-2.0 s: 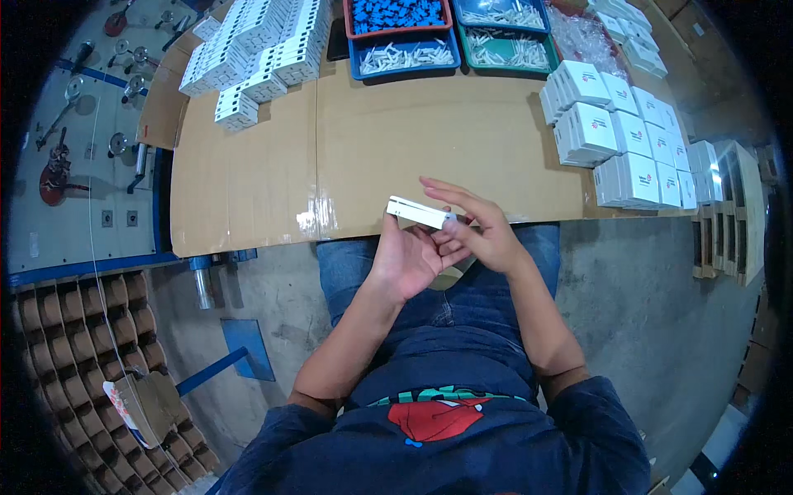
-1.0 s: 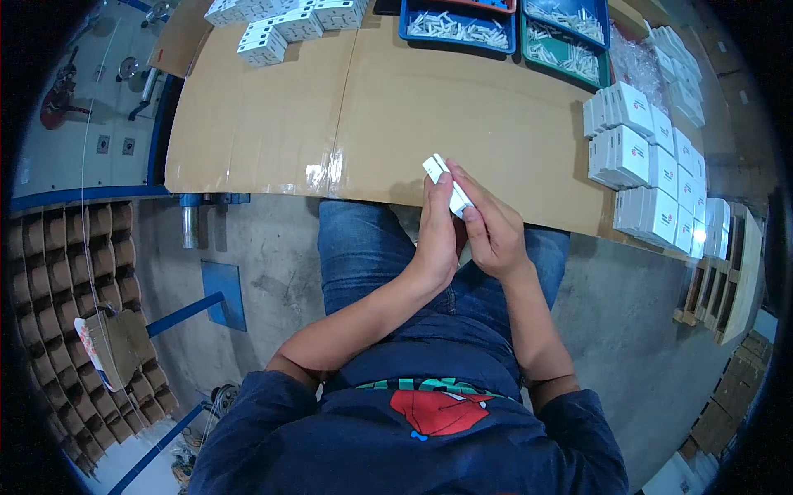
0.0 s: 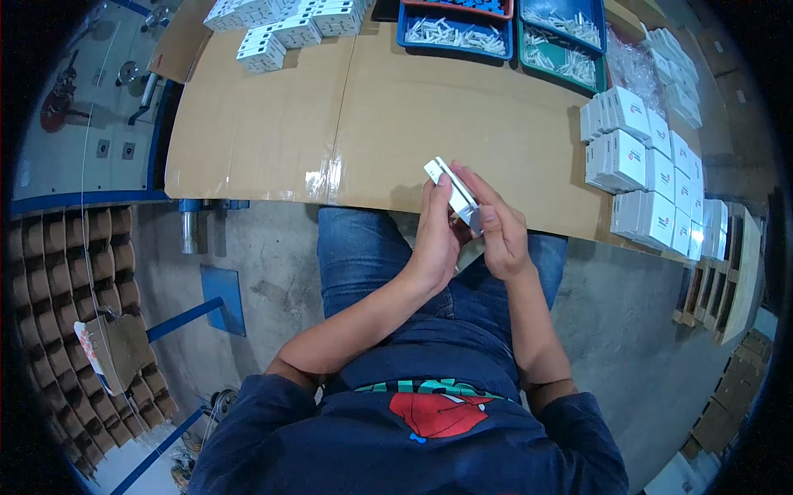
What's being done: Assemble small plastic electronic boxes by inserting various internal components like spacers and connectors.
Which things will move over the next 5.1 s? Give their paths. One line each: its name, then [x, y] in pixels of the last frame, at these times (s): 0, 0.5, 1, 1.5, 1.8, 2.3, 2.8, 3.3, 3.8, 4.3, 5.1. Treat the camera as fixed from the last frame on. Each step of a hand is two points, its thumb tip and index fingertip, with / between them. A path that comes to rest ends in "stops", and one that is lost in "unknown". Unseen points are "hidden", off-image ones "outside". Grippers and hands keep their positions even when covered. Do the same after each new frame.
white plastic socket box with lid: [455, 194] [451, 190] [475, 208] [476, 199] [469, 196] [470, 187] [470, 190] [470, 194] [467, 197] [465, 199] [457, 194]
left hand: [434, 176]/[461, 176] [438, 171]/[446, 163] [467, 238]/[478, 171] [463, 223]/[428, 140] [439, 174]/[456, 174] [468, 185]/[477, 175] [470, 192]/[472, 174] [462, 194]/[476, 179] [456, 186]/[479, 185] [458, 190]/[478, 191] [455, 189]/[469, 182]
right hand: [479, 206]/[464, 172] [517, 185]/[490, 180] [502, 190]/[481, 166] [489, 198]/[480, 168] [468, 215]/[470, 177] [472, 217]/[469, 173] [480, 217]/[465, 180] [483, 222]/[464, 180] [454, 229]/[474, 160] [456, 222]/[474, 160] [453, 214]/[472, 168]

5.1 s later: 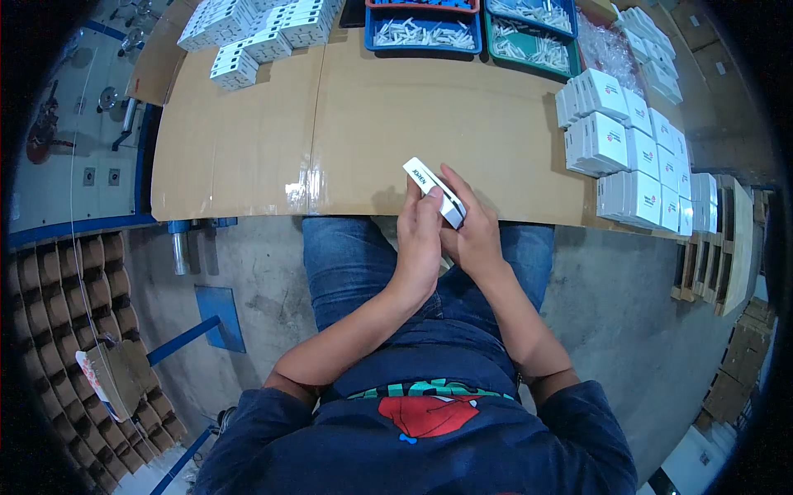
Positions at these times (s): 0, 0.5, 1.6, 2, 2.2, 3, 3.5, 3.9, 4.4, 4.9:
white plastic socket box with lid: [435, 193] [448, 194] [413, 172] [414, 180] [420, 180] [427, 187] stops
left hand: [431, 188]/[446, 180] [459, 194]/[427, 163] [399, 160]/[404, 155] [379, 158]/[430, 173] [397, 168]/[412, 159] [436, 199]/[418, 159] [435, 196]/[416, 161] [433, 194]/[420, 168] [428, 192]/[420, 170] [420, 181]/[417, 167]
right hand: [433, 213]/[447, 166] [441, 218]/[446, 168] [426, 228]/[429, 176] [431, 219]/[430, 183] [436, 212]/[436, 178] [439, 209]/[437, 174] [443, 198]/[436, 170] [443, 196]/[435, 171] [442, 196]/[433, 174] [467, 176]/[448, 168]

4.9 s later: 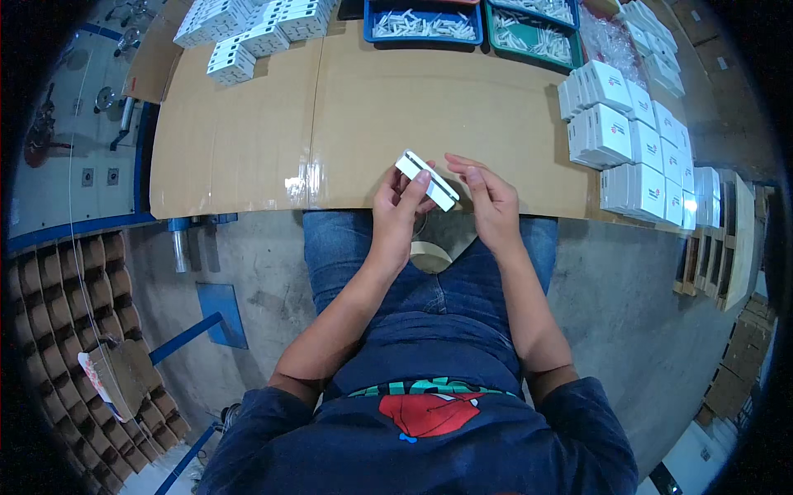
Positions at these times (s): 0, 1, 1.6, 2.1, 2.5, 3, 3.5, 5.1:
white plastic socket box with lid: [428, 181] [429, 182] [431, 183] [435, 183] [451, 184] [456, 188] [437, 183] [448, 182]
left hand: [422, 174]/[419, 159] [420, 179]/[427, 166] [424, 179]/[421, 150] [432, 182]/[426, 153] [451, 185]/[437, 155] [450, 185]/[445, 162] [404, 158]/[451, 162] [456, 196]/[451, 174]
right hand: [470, 168]/[451, 160] [442, 197]/[442, 169] [428, 226]/[440, 150] [431, 225]/[438, 157] [458, 218]/[457, 155] [471, 209]/[459, 156] [450, 201]/[449, 163] [476, 181]/[459, 163]

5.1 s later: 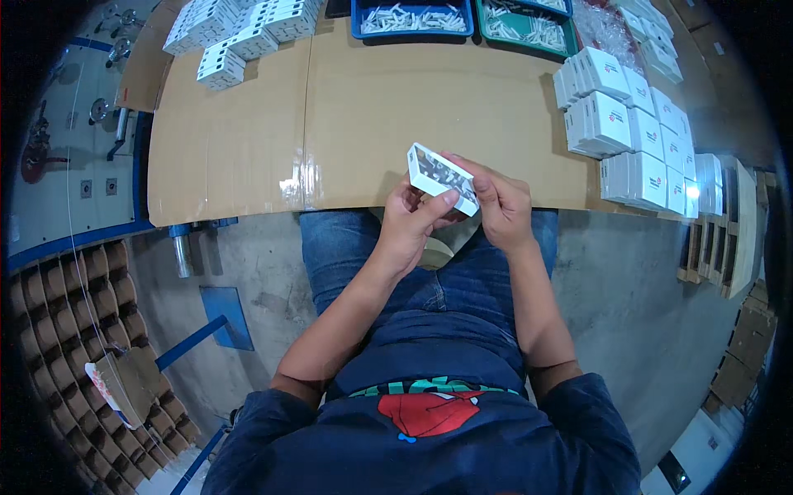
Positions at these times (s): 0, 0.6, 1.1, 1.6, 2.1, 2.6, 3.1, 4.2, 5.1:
white plastic socket box with lid: [442, 178] [444, 178] [445, 181] [445, 183] [446, 189] [444, 196] [437, 178] [441, 174] [446, 182]
left hand: [451, 192]/[445, 170] [454, 192]/[444, 165] [448, 188]/[447, 174] [445, 188]/[449, 178] [460, 227]/[437, 156] [454, 235]/[441, 155] [447, 212]/[425, 149] [426, 182]/[428, 154] [466, 198]/[421, 153]
right hand: [471, 176]/[453, 158] [474, 175]/[454, 158] [470, 178]/[454, 162] [470, 181]/[454, 164] [460, 182]/[452, 160] [446, 201]/[443, 148] [437, 204]/[454, 135] [443, 199]/[444, 141] [485, 179]/[437, 148]

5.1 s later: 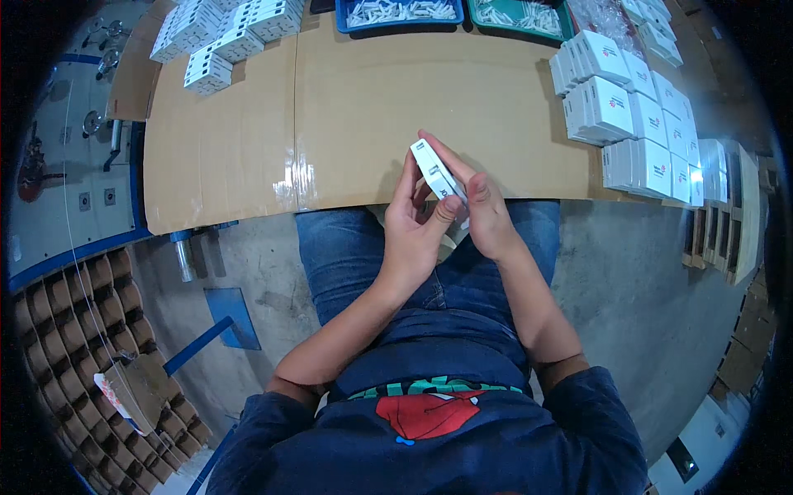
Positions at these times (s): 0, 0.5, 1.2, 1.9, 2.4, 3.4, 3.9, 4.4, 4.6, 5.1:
white plastic socket box with lid: [440, 177] [440, 183] [408, 192] [403, 212] [404, 189] [423, 192] [427, 190] [429, 187] [428, 188] [421, 187]
left hand: [460, 194]/[413, 148] [451, 188]/[423, 152] [371, 156]/[422, 156] [388, 172]/[425, 176] [376, 160]/[432, 165] [408, 171]/[443, 166] [393, 161]/[448, 165] [370, 152]/[451, 164] [370, 153]/[454, 165] [401, 162]/[440, 160]
right hand: [479, 174]/[429, 142] [460, 169]/[428, 148] [431, 213]/[413, 177] [411, 235]/[402, 193] [422, 227]/[413, 186] [439, 212]/[420, 169] [454, 181]/[420, 159] [463, 165]/[441, 160] [462, 166]/[441, 161] [459, 170]/[438, 165]

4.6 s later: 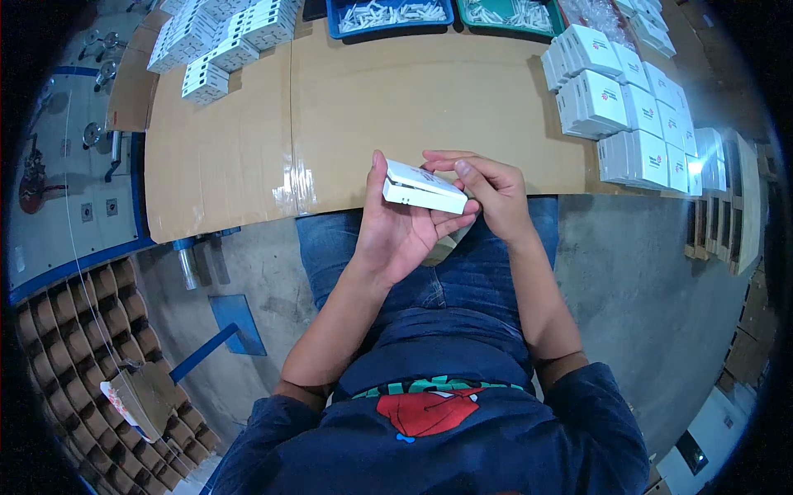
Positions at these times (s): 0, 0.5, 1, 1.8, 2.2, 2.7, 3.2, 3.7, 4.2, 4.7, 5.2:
white plastic socket box with lid: [424, 188] [417, 188] [411, 185] [412, 174] [415, 177] [435, 185] [425, 173] [420, 179] [422, 179] [415, 174] [391, 170]
left hand: [366, 156]/[448, 165] [396, 163]/[435, 161] [428, 174]/[393, 144] [447, 192]/[391, 142] [455, 205]/[394, 139] [454, 208]/[410, 135] [438, 194]/[401, 125] [435, 185]/[403, 134] [431, 176]/[406, 135] [400, 165]/[397, 133] [353, 156]/[397, 139]
right hand: [456, 165]/[435, 162] [454, 170]/[433, 165] [438, 194]/[424, 174] [455, 183]/[430, 165] [445, 197]/[428, 164] [429, 212]/[428, 148] [429, 217]/[423, 144] [433, 192]/[420, 149] [440, 179]/[424, 148] [418, 183]/[417, 145] [419, 211]/[420, 150]

